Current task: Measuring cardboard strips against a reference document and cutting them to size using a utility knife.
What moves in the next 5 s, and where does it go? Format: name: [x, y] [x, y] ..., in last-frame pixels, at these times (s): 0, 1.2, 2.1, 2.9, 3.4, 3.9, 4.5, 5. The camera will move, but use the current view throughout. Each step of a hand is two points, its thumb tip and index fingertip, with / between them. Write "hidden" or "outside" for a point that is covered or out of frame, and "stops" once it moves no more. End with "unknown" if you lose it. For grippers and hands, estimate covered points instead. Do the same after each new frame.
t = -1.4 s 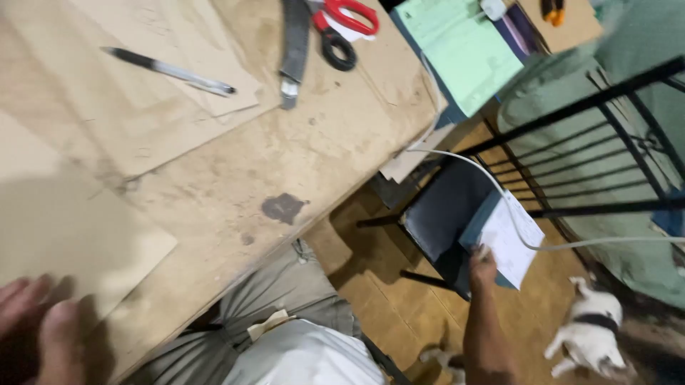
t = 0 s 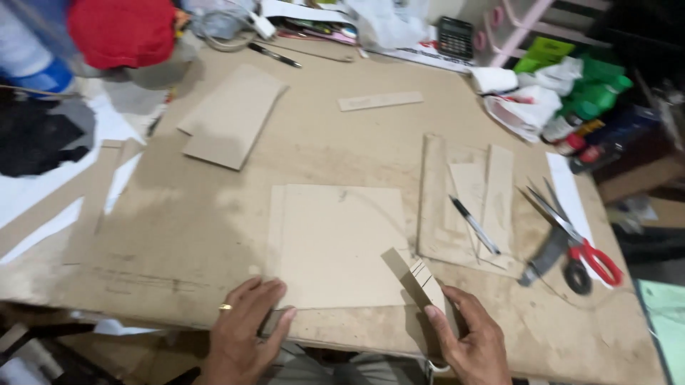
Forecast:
narrow cardboard gauge strip with black lines: [431, 291] [414, 290] [492, 237] [409, 244] [525, 236] [502, 227] [498, 252] [571, 267]
large rectangular cardboard sheets: [340, 246] [343, 241] hidden [261, 260] stops
long plain cardboard strip: [498, 203] [498, 203] [496, 201] [414, 206] [395, 219] [387, 211] [386, 227] [381, 204]
wide cardboard strip labeled GREEN: [471, 209] [471, 209] [473, 199] [404, 236] [392, 265] stops
worn stained cardboard cutting pad: [462, 201] [462, 201] [462, 201] [462, 201] [462, 201] [455, 207] [424, 234] [497, 256]
white pen with black grip: [474, 225] [474, 225] [472, 227] [394, 237] [509, 229] [495, 226] [482, 244] [563, 252]
left hand: [293, 312]/[283, 289] [312, 274]/[257, 218] unknown
right hand: [432, 310]/[440, 292] [411, 300]/[408, 274] [483, 242]/[485, 234] [407, 258]/[418, 240] [518, 243]/[524, 254] [477, 235]/[508, 221] [462, 264]/[474, 252] [550, 268]/[549, 275]

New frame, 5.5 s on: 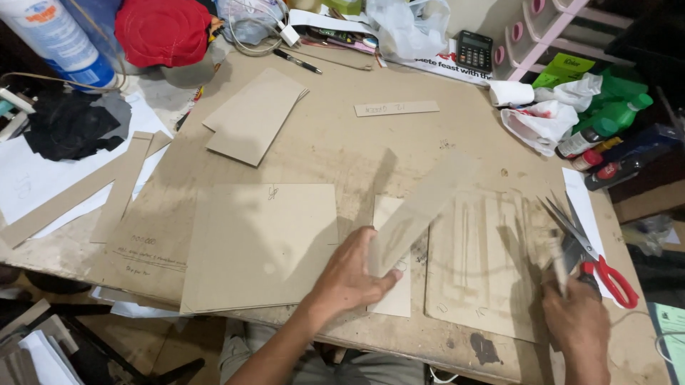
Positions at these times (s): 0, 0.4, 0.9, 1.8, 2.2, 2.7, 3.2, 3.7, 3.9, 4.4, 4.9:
narrow cardboard gauge strip with black lines: [561, 273] [550, 298] [531, 301] [527, 268] [473, 262] [532, 279] [495, 297] [426, 334] [428, 332] [429, 332] [470, 314]
large rectangular cardboard sheets: [262, 246] [262, 246] [280, 246] [256, 247] stops
long plain cardboard strip: [415, 216] [247, 199] [270, 209] [419, 219] [372, 176] [378, 208] [394, 234] [400, 243] [406, 245] [410, 248] [410, 240]
wide cardboard strip labeled GREEN: [392, 259] [392, 259] [392, 259] [399, 263] [358, 247] [400, 263] [400, 263] [405, 268] [410, 271] [411, 271] [434, 261]
worn stained cardboard cutting pad: [482, 262] [482, 262] [482, 262] [476, 258] [438, 252] [430, 254] stops
white pen with black grip: [558, 262] [542, 275] [533, 278] [522, 249] [472, 246] [531, 258] [534, 271] stops
left hand: [396, 275]/[374, 233] [250, 253]/[215, 237] [264, 260]/[232, 247] [406, 263]/[384, 220] [361, 244]/[334, 186] [392, 238]/[353, 198] [401, 271]/[362, 223] [406, 286]/[367, 231] [411, 290]/[372, 233] [422, 294]/[381, 241] [437, 281]/[393, 232]
right hand: [547, 272]/[547, 290] [526, 290]/[522, 297] [518, 298]/[523, 298] [524, 282]/[524, 267] [480, 283]/[487, 258] [522, 281]/[540, 278] [478, 307]/[495, 282] [410, 339]/[412, 298] [421, 342]/[416, 298] [430, 342]/[420, 298] [456, 336]/[464, 290]

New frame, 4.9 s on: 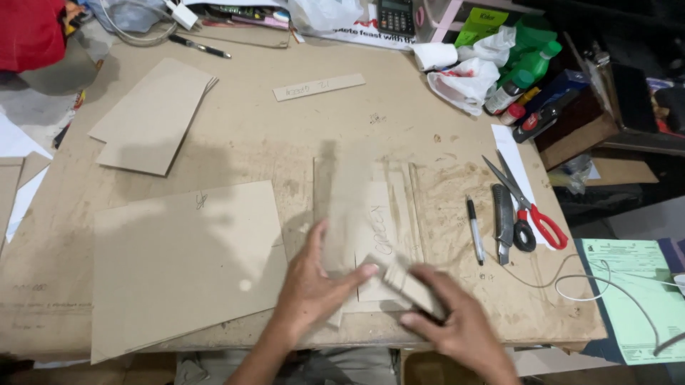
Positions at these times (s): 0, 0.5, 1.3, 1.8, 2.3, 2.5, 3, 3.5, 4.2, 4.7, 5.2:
narrow cardboard gauge strip with black lines: [415, 289] [414, 278] stops
long plain cardboard strip: [342, 227] [346, 236] [344, 238] [344, 238] [344, 238] [353, 234] [368, 234] stops
left hand: [373, 265]/[327, 220] [339, 271]/[324, 224] [334, 277]/[327, 237] [333, 279]/[327, 237] [332, 282]/[326, 239] [342, 280]/[331, 235] [362, 276]/[351, 234] [371, 279]/[353, 240] [375, 286]/[365, 254] [373, 283]/[362, 252] [374, 282]/[361, 250]
right hand: [404, 313]/[408, 265] [419, 286]/[408, 268] stops

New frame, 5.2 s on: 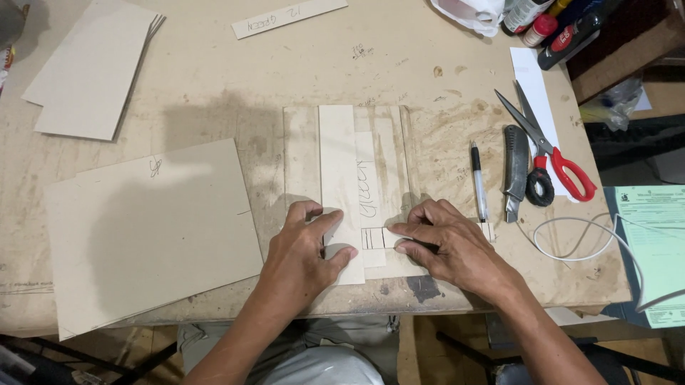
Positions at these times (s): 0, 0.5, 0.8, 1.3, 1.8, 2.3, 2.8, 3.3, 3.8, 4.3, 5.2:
narrow cardboard gauge strip with black lines: [401, 237] [401, 238] [401, 238] [401, 239] [401, 239] [426, 187] [393, 140] stops
left hand: [348, 250]/[335, 213] [348, 253]/[336, 218] [347, 251]/[339, 220] [346, 249]/[349, 213] [346, 248]/[349, 212] [356, 255]/[360, 184] [354, 250]/[359, 172] stops
right hand: [401, 248]/[389, 233] [402, 247]/[388, 233] [400, 247]/[388, 233] [402, 247]/[387, 232] [401, 247]/[388, 233] [423, 198]/[414, 181] [390, 149]/[378, 134] stops

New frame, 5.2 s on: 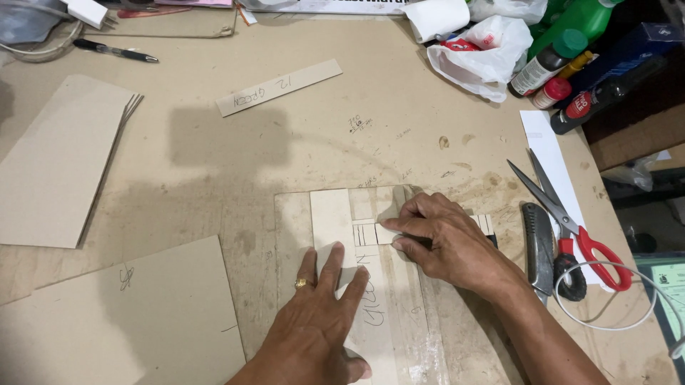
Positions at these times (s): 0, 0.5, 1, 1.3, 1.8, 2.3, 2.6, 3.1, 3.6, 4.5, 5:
narrow cardboard gauge strip with black lines: [399, 233] [399, 234] [423, 307] [426, 376] [425, 380] [425, 378] [425, 379] [426, 378] [432, 384] [448, 376] [448, 376]
long plain cardboard strip: [338, 288] [339, 288] [341, 298] [342, 299] [342, 298] [340, 308] stops
white pen with black grip: [501, 294] [501, 294] [501, 294] [501, 294] [501, 294] [501, 294] [501, 294] [501, 294] [501, 294] [501, 294] [469, 266]
gray utility knife: [538, 253] [538, 253] [538, 253] [538, 253] [538, 253] [538, 253] [538, 253] [538, 253] [538, 253] [541, 245] [568, 329]
left hand: [364, 377]/[363, 271] [368, 374]/[358, 262] [362, 381]/[354, 270] outside/[356, 271] [373, 378]/[355, 273] outside/[354, 282] outside/[354, 282] outside/[354, 281] outside/[355, 276] outside/[347, 278] outside/[346, 278]
right hand: [396, 246]/[382, 225] [396, 247]/[383, 226] [422, 323]/[409, 294] outside/[408, 355] outside/[401, 360] [421, 383]/[402, 361] [421, 383]/[403, 361] [422, 383]/[402, 361] [423, 382]/[408, 358] [525, 256]/[548, 225] [546, 350]/[566, 322]

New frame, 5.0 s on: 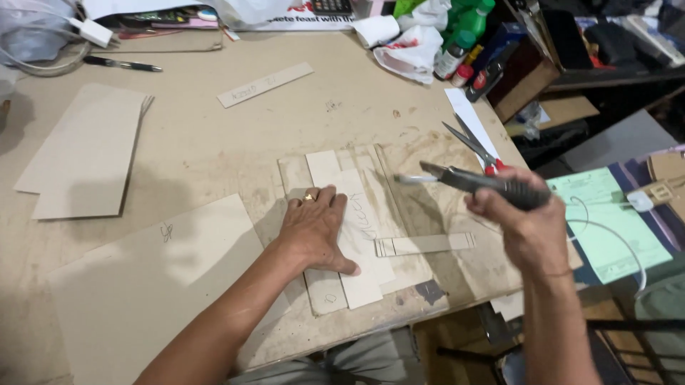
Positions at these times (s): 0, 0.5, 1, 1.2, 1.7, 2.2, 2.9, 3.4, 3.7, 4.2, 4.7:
narrow cardboard gauge strip with black lines: [425, 245] [425, 245] [425, 245] [422, 213] [435, 214] stops
gray utility knife: [487, 186] [452, 272] [428, 245] [435, 206] [379, 211] [356, 199] [367, 182] [353, 196] [350, 189] [381, 281] [410, 332]
right hand: [476, 196]/[486, 183] [463, 305]/[454, 279] [415, 260]/[427, 238] [424, 221]/[436, 211] [379, 223]/[379, 192] [358, 206]/[357, 180] [370, 195]/[369, 169] [357, 205]/[357, 182] [357, 199]/[352, 179] [387, 305]/[385, 267] [408, 342]/[408, 305]

